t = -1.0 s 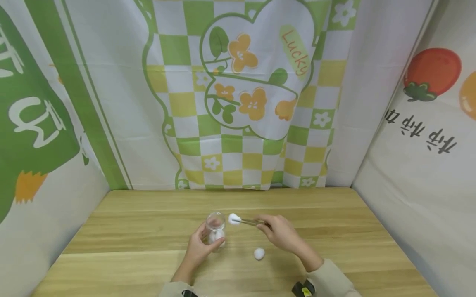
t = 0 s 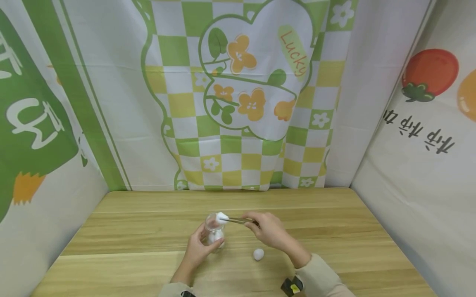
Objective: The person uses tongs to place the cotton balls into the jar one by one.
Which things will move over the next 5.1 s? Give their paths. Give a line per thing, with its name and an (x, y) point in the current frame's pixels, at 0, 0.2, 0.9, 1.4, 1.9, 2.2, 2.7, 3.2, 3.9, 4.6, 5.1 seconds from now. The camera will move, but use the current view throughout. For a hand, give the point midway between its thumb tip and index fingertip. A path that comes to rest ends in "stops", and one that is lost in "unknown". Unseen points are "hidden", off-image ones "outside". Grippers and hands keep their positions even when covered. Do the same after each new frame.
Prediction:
metal tongs: (239, 220) (238, 220) (233, 220) (232, 222) (234, 222) (236, 222) (239, 222) (243, 224) (255, 231) (261, 240) (266, 245)
white cotton ball: (222, 218) (220, 218) (216, 219) (214, 220) (216, 220) (217, 222) (216, 232) stops
right hand: (236, 220) (235, 220) (230, 220) (228, 220) (230, 221) (233, 221) (238, 222) (241, 223) (251, 229) (257, 237) (263, 243)

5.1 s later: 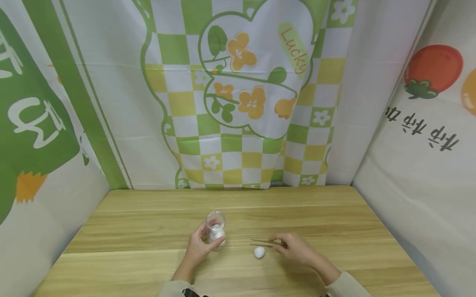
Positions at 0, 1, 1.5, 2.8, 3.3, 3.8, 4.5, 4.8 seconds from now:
metal tongs: (267, 243) (274, 249) (273, 252) (272, 245) (270, 239) (268, 234) (259, 225) (256, 223)
white cotton ball: (259, 252) (259, 252) (259, 254) (256, 249) (255, 242) (251, 236) (243, 228) (240, 225)
right hand: (264, 241) (269, 246) (269, 250) (267, 243) (267, 237) (265, 233) (257, 226) (254, 224)

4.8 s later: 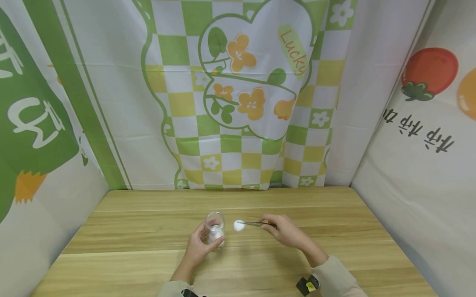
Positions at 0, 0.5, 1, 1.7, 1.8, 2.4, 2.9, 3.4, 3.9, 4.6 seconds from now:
metal tongs: (255, 224) (250, 218) (242, 215) (236, 215) (236, 215) (234, 219) (237, 220) (242, 221) (249, 224) (255, 229)
white cotton ball: (239, 225) (234, 220) (225, 217) (218, 218) (217, 218) (217, 221) (216, 229) stops
right hand: (253, 224) (248, 219) (240, 216) (233, 215) (233, 216) (232, 219) (234, 220) (239, 221) (246, 223) (251, 227)

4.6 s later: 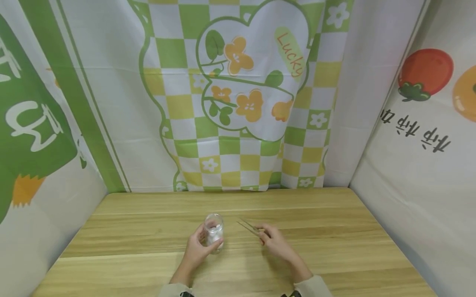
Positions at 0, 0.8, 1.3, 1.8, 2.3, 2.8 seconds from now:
metal tongs: (254, 230) (264, 238) (265, 242) (264, 246) (261, 250) (262, 250)
right hand: (250, 228) (252, 232) (254, 233) (255, 242) (255, 247) (255, 249)

